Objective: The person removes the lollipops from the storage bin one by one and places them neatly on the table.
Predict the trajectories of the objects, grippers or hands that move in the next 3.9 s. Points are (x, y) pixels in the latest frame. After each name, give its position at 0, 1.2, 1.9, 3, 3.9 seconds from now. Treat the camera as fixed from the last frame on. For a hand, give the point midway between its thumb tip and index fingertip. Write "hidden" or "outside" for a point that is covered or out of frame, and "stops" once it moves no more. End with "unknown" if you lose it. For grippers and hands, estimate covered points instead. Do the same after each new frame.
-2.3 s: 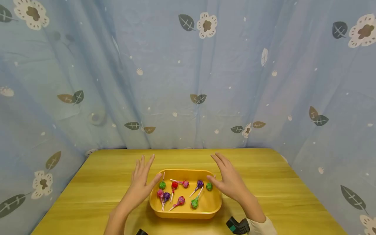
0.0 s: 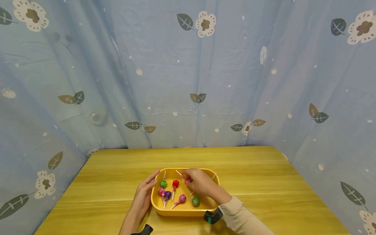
pink lollipop: (187, 180) (219, 168) (225, 176) (226, 176) (224, 179)
right hand: (182, 180) (217, 164) (223, 173) (223, 176) (225, 172)

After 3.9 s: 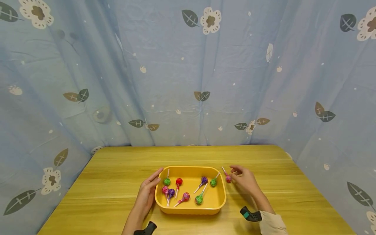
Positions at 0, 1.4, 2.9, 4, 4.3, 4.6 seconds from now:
pink lollipop: (186, 197) (186, 197) (185, 196) (193, 184) (197, 180) (201, 175)
right hand: (229, 171) (186, 181) (180, 197) (190, 184) (194, 179) (198, 176)

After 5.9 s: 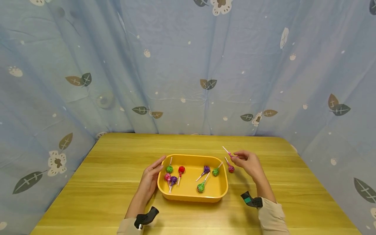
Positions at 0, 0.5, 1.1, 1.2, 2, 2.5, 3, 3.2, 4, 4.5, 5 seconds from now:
pink lollipop: (231, 156) (235, 161) (235, 165) stops
right hand: (232, 156) (236, 162) (236, 165) (236, 165) (235, 165) (237, 160) (223, 153) (212, 153) (183, 168) (179, 171) (180, 171)

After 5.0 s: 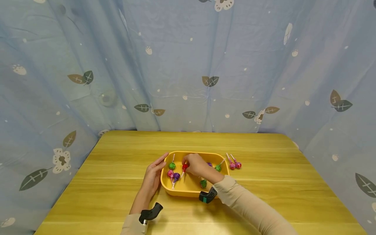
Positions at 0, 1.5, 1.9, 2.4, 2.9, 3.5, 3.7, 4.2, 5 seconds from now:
red lollipop: (185, 166) (202, 161) (212, 157) (228, 153) (239, 153) (241, 157) stops
right hand: (182, 168) (199, 163) (209, 159) (225, 154) (237, 155) (242, 159) (243, 161) stops

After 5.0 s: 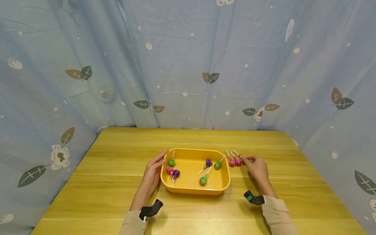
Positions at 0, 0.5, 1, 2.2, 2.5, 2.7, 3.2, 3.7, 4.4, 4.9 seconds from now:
purple lollipop: (176, 174) (176, 174) (176, 174) (176, 174) (176, 174) (176, 174) (176, 174) (176, 174) (177, 175) (184, 167)
right hand: (243, 159) (244, 157) (239, 152) (195, 154) (187, 156) (182, 159) (175, 167) (172, 172) (174, 173) (181, 167)

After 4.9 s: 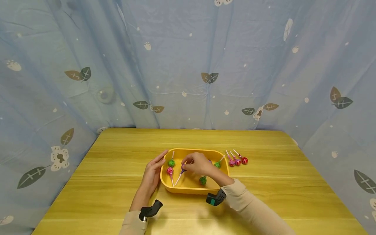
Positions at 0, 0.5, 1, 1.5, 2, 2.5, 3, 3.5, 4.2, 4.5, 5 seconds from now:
purple lollipop: (184, 167) (198, 161) (213, 155) (229, 150) (239, 148) (246, 150) (249, 153) (250, 158) stops
right hand: (181, 167) (195, 160) (212, 152) (229, 148) (239, 145) (247, 147) (250, 152) (251, 158) stops

